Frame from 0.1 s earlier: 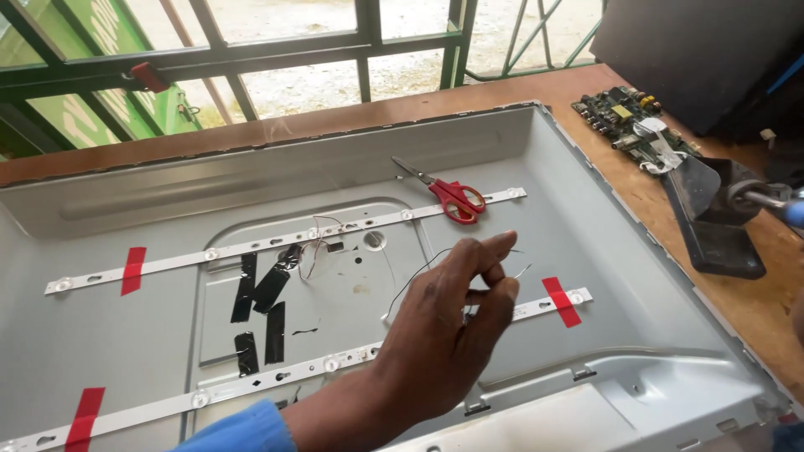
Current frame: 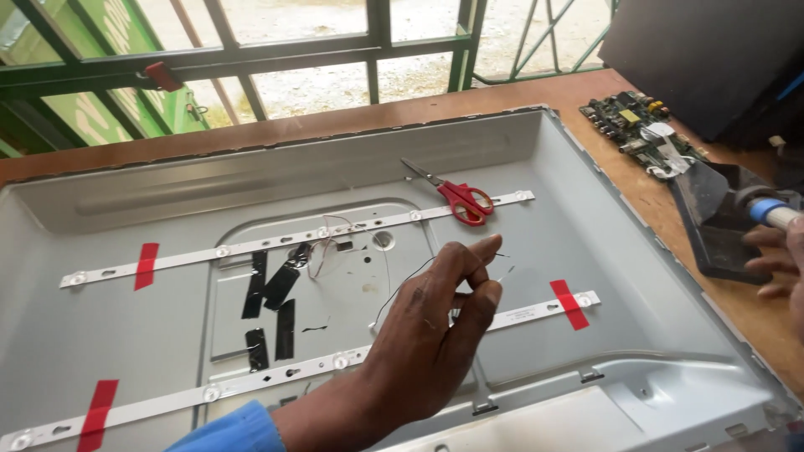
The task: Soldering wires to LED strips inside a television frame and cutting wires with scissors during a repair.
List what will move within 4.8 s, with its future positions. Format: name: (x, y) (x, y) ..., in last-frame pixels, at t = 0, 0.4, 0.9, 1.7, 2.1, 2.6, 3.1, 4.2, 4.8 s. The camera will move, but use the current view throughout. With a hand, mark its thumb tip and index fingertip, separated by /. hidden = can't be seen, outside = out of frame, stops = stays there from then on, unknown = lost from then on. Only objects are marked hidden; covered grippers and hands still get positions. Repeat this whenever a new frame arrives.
red-handled scissors: (452, 193) (452, 193) (452, 193) (452, 193) (453, 191) (512, 279) (507, 304) (518, 311) (637, 199)
thin black and white wire pair: (427, 264) (387, 270) (347, 277) (396, 297) (321, 292) (347, 298) (359, 296) (368, 279) (438, 237)
coiled bundle of solder wire: hidden hidden hidden (238, 327) (257, 322) (297, 324) (310, 325) stops
left hand: (491, 287)/(481, 294) (447, 305)/(440, 310) (402, 334)/(415, 280) (390, 301)/(392, 305) (409, 273)/(411, 289) (443, 259)/(447, 280) (461, 265)/(465, 280) (477, 267)/(475, 287) (434, 248)/(442, 266)
right hand: (791, 223)/(757, 228) (705, 244)/(670, 229) (433, 282)/(431, 284) (403, 301)/(404, 302) (463, 217)/(475, 189) (525, 316)/(500, 290) (513, 352)/(503, 323) (524, 358)/(513, 331) (623, 216)/(648, 209)

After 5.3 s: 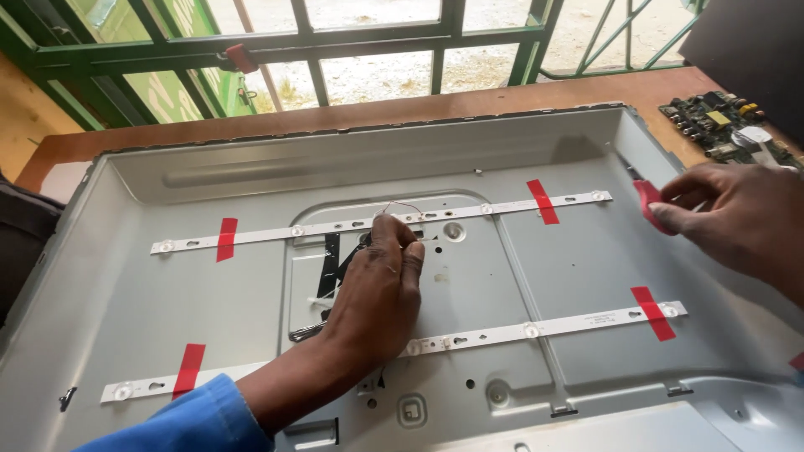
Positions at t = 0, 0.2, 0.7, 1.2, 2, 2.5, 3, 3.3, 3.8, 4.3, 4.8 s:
blue soldering iron: hidden hidden hidden outside outside outside (579, 240) (558, 262) (539, 273) (535, 274) (531, 273)
red-handled scissors: (646, 192) (609, 204) stops
thin black and white wire pair: (427, 239) (430, 235) (505, 223) (488, 296) (472, 307) (395, 302) hidden hidden hidden hidden hidden
coiled bundle of solder wire: (309, 331) (308, 332) (319, 325) (321, 327) (316, 319) stops
left hand: (413, 244)/(412, 255) (421, 244)/(417, 251) (489, 233)/(487, 237) (583, 261)/(598, 260) (591, 264)/(581, 269) (496, 257)/(498, 261) (421, 232)/(412, 239) (422, 231)/(413, 240) (423, 233)/(409, 244) stops
right hand: (653, 209)/(662, 207) (623, 221)/(628, 219) (639, 215)/(628, 230) outside outside unknown

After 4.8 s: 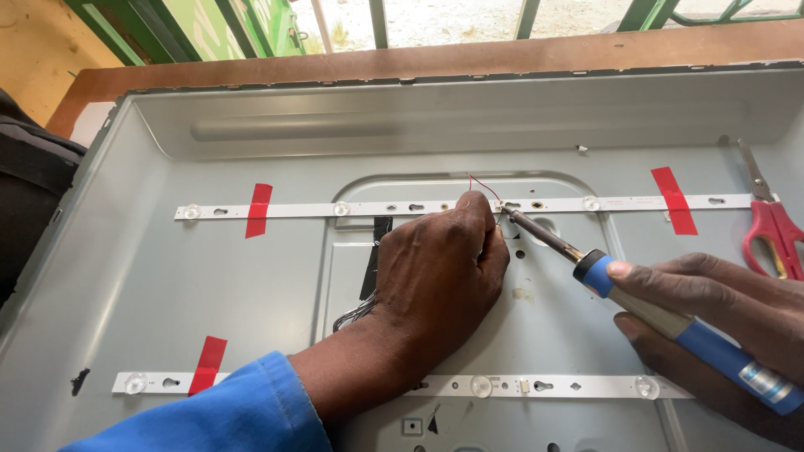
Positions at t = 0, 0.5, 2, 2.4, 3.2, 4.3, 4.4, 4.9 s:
blue soldering iron: (647, 306) (648, 306) (649, 302) (643, 307) (642, 309) (655, 299) (658, 299) (674, 278)
left hand: (487, 229)/(469, 242) (485, 228)/(469, 243) (489, 226)/(470, 241) (487, 227)/(471, 240) (489, 227)/(472, 237) (486, 230)/(473, 236) (487, 230)/(475, 236) (496, 242)/(480, 225)
right hand: (633, 334)/(608, 262) (634, 328)/(605, 268) (629, 331)/(617, 258) (630, 329)/(598, 279) (629, 325)/(599, 281) (639, 319)/(622, 268) (639, 318)/(627, 265) (647, 301)/(632, 249)

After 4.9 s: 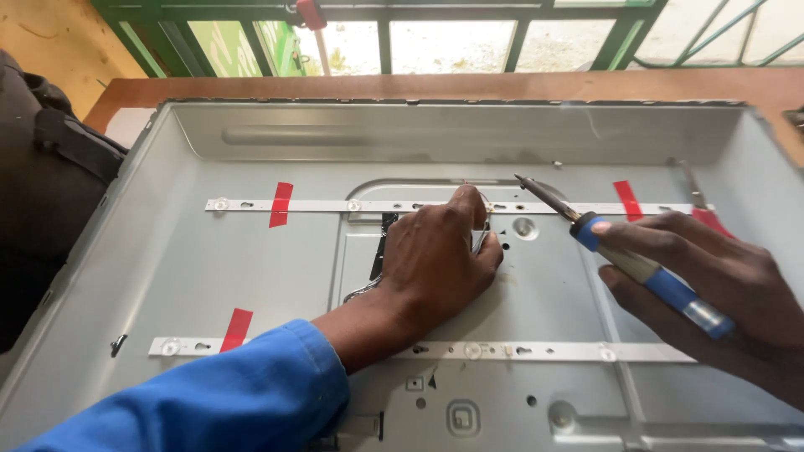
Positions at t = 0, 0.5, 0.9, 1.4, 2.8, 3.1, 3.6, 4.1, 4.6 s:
blue soldering iron: (628, 259) (686, 294) (649, 246) (616, 216) (598, 224) (598, 222) (597, 223) (645, 226) outside
thin black and white wire pair: (484, 232) (470, 260) (470, 260) (470, 260) (465, 264) (466, 250) (472, 268) (476, 258) (471, 264)
coiled bundle of solder wire: (361, 291) hidden hidden hidden (312, 274) stops
left hand: (488, 237)/(475, 223) (451, 290)/(423, 265) (419, 272)/(429, 277) (427, 309)/(443, 292) (426, 283)/(418, 302) (435, 276)/(421, 298) (444, 303)/(441, 324) (461, 290)/(459, 305) (637, 279)/(612, 289)
right hand: (609, 278)/(596, 235) (656, 320)/(643, 260) (616, 268)/(601, 234) (588, 235)/(562, 198) (568, 245)/(561, 218) (567, 242)/(561, 216) (565, 243)/(559, 216) (614, 239)/(591, 206) outside

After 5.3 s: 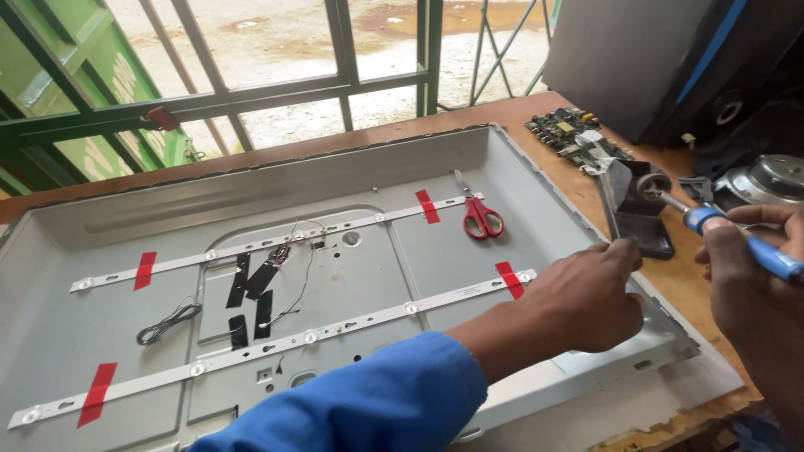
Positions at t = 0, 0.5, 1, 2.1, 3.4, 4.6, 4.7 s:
thin black and white wire pair: (303, 286) (303, 286) hidden (307, 283) (321, 285) stops
left hand: (630, 300)/(635, 268) (588, 298)/(590, 269) (295, 268)/(297, 281) (284, 310)/(284, 319) (284, 323)/(290, 335) (296, 343)/(309, 324) (299, 343)/(312, 322)
right hand: (721, 218)/(733, 214) (652, 201)/(641, 230) (523, 260)/(515, 253) (324, 290)/(306, 281) (394, 240)/(387, 207) (476, 228)/(493, 217) (478, 228)/(494, 215)

